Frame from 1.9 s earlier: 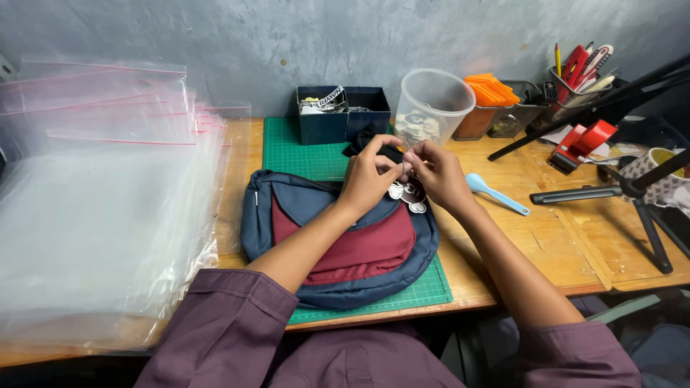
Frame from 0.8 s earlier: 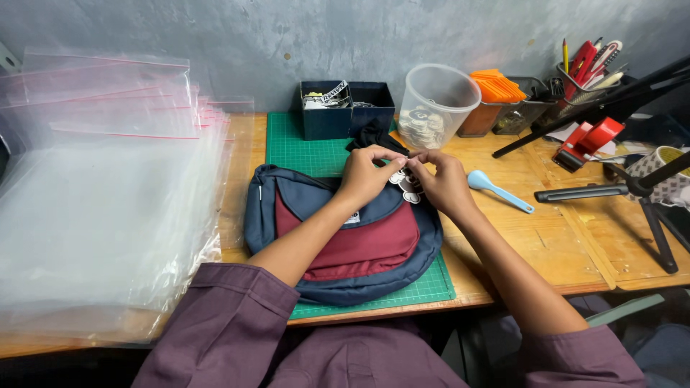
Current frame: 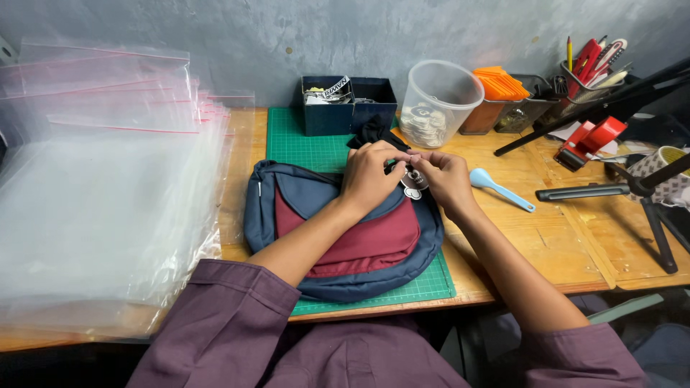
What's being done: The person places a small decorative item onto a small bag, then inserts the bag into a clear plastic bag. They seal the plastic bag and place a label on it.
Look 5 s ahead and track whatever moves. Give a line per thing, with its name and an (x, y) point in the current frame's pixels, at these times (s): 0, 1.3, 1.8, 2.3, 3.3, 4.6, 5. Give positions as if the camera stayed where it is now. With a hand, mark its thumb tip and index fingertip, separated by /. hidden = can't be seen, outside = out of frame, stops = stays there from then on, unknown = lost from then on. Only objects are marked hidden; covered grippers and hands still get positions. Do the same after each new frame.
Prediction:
bear-shaped charm: (413, 180) (414, 177) (413, 180) (416, 181) (394, 192) (382, 190) (382, 190)
clear plastic zip bag: hidden hidden hidden hidden hidden (121, 199) (107, 196)
left hand: (402, 166)/(410, 158) (404, 154)/(402, 150) (404, 159)/(402, 152) (405, 179)/(407, 164) (371, 172)/(369, 167) (185, 173)/(183, 174) (155, 194)/(166, 198)
right hand: (409, 158)/(407, 157) (409, 152)/(407, 152) (408, 156)/(410, 153) (423, 148)/(432, 147) (411, 177)/(412, 177) (303, 154)/(300, 146) (224, 152)/(226, 148)

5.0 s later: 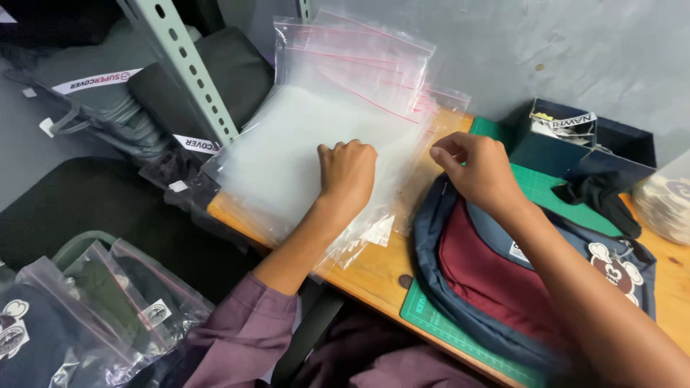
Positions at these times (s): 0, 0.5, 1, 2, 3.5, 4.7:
navy and maroon small bag: (523, 272) (523, 272) (523, 272) (512, 274) (529, 259) (506, 239)
clear plastic zip bag: (329, 151) (392, 157) (404, 159) (389, 163) (407, 162) (412, 167)
left hand: (360, 164)/(365, 171) (437, 207)/(447, 206) (478, 225)/(467, 186) (424, 160)/(442, 141) (464, 216)/(485, 210) (429, 232)/(458, 220)
right hand: (434, 153)/(436, 150) (479, 160)/(474, 164) (469, 182)/(472, 194) (497, 209)/(509, 195) (532, 191)/(530, 173) (507, 185)/(516, 170)

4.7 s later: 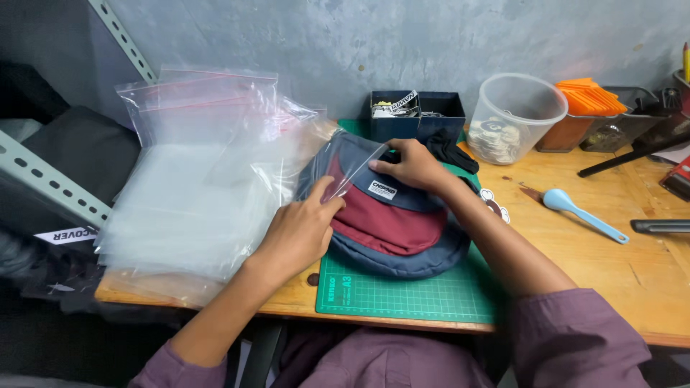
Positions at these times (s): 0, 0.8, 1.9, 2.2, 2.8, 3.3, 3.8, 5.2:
navy and maroon small bag: (384, 207) (381, 205) (371, 187) (349, 191) (353, 201) (339, 172) (332, 166) (350, 178)
bear-shaped charm: (494, 208) (494, 208) (494, 208) (494, 208) (439, 196) (419, 190) (410, 187) (433, 185)
clear plastic zip bag: (282, 178) (287, 165) (288, 177) (276, 181) (281, 181) (315, 167) (312, 164) (350, 180)
left hand: (320, 227)/(340, 207) (343, 213)/(359, 168) (357, 225)/(378, 166) (356, 213)/(366, 152) (354, 216)/(369, 159) (376, 207)/(400, 141) (374, 211)/(397, 143) (425, 235)/(409, 179)
right hand: (372, 163)/(377, 149) (382, 176)/(387, 130) (423, 159)/(433, 143) (417, 150)/(421, 149) (419, 185)/(417, 179) (394, 171)/(396, 164) (390, 169)/(387, 162) (418, 180)/(417, 184)

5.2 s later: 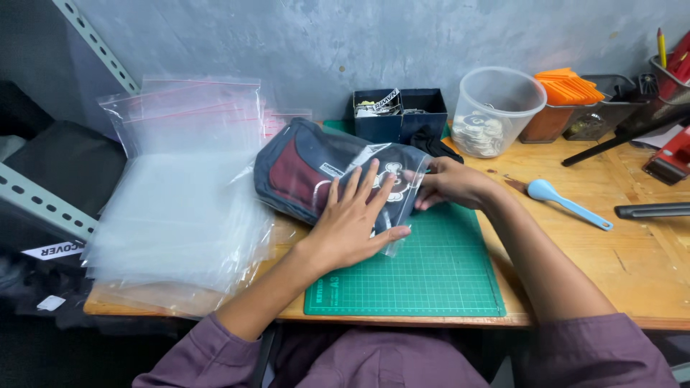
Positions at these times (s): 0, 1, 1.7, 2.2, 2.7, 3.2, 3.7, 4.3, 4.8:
bear-shaped charm: (390, 183) (380, 181) (373, 178) stops
left hand: (408, 233)/(391, 177) (405, 240)/(409, 196) (405, 233)/(405, 199) (401, 229)/(407, 195) (402, 230)/(405, 205) (402, 230)/(403, 208) stops
right hand: (403, 178)/(402, 182) (408, 174)/(413, 158) (409, 190)/(410, 146) (390, 199)/(405, 150) (422, 162)/(417, 159) (404, 176)/(408, 156) (406, 170)/(409, 161) (415, 158)/(419, 160) (418, 155)/(419, 163)

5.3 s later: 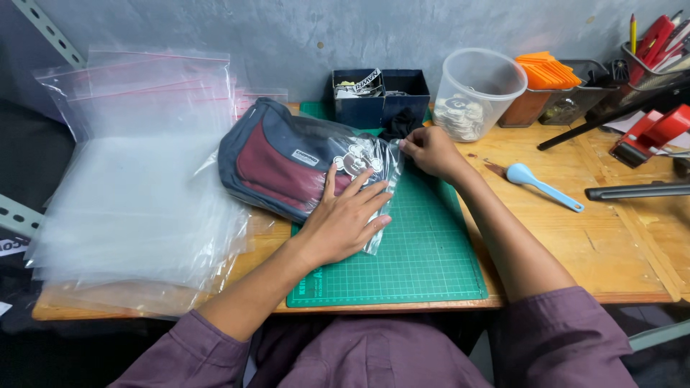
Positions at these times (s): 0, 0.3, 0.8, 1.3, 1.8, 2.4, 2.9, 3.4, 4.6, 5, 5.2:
small black and white label: hidden hidden hidden hidden hidden (357, 70) (362, 55) (389, 116) hidden (340, 167) (340, 167)
left hand: (390, 219)/(388, 199) (390, 219)/(388, 198) (390, 218)/(387, 195) (398, 228)/(385, 194) (400, 230)/(385, 195) (401, 229)/(387, 195) (403, 229)/(389, 195) (400, 225)/(380, 176) (377, 171)/(372, 175) (390, 206)/(386, 204) (391, 215)/(389, 206)
right hand: (401, 143)/(404, 150) (399, 147)/(404, 155) (401, 140)/(405, 142) (359, 85)/(352, 80) (354, 84)/(353, 80) (365, 62)/(366, 61) (372, 59)/(372, 57) (399, 121)/(402, 116) (385, 187)/(378, 190) (413, 148)/(410, 150) (410, 149)/(412, 158)

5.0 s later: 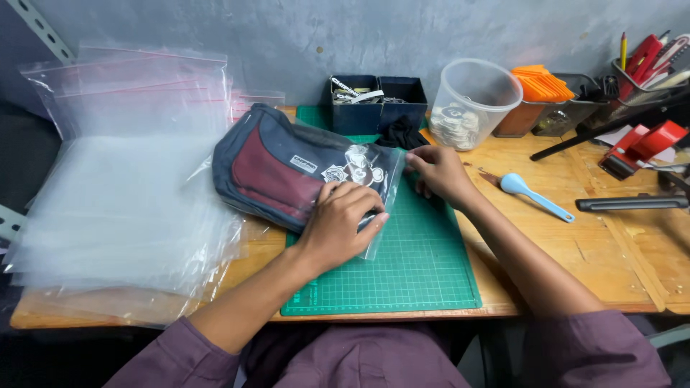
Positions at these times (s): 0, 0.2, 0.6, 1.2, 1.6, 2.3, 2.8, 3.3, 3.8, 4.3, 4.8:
navy and maroon small bag: (299, 172) (299, 171) (301, 172) (301, 177) (296, 175) (300, 179) (315, 195) (309, 201) stops
bear-shaped charm: (360, 169) (361, 170) (362, 171) (361, 164) (357, 167) (360, 165) (366, 174) (376, 188) (375, 189) (376, 189) (380, 177)
clear plastic zip bag: (306, 176) (307, 175) (309, 176) (308, 180) (303, 178) (305, 180) (322, 196) stops
small black and white label: (335, 175) (335, 174) (336, 176) (337, 175) (334, 174) (338, 176) (349, 186) hidden hidden hidden (348, 202)
left hand: (385, 216)/(381, 214) (386, 225)/(384, 216) (364, 225)/(360, 192) (355, 248)/(350, 182) (377, 256)/(386, 229) (394, 229)/(395, 232) (427, 225)/(434, 227) (393, 193)/(393, 155) (391, 192)/(390, 160) (395, 195)/(393, 167) (397, 199)/(390, 161)
right hand: (408, 157)/(405, 159) (406, 158)/(407, 167) (399, 177)/(399, 184) (385, 167)/(388, 166) (386, 172)/(385, 172) (389, 177)/(393, 169) (385, 181)/(395, 187) (388, 189)/(393, 179) (407, 175)/(393, 175) (398, 163)/(397, 149) (401, 165)/(395, 147)

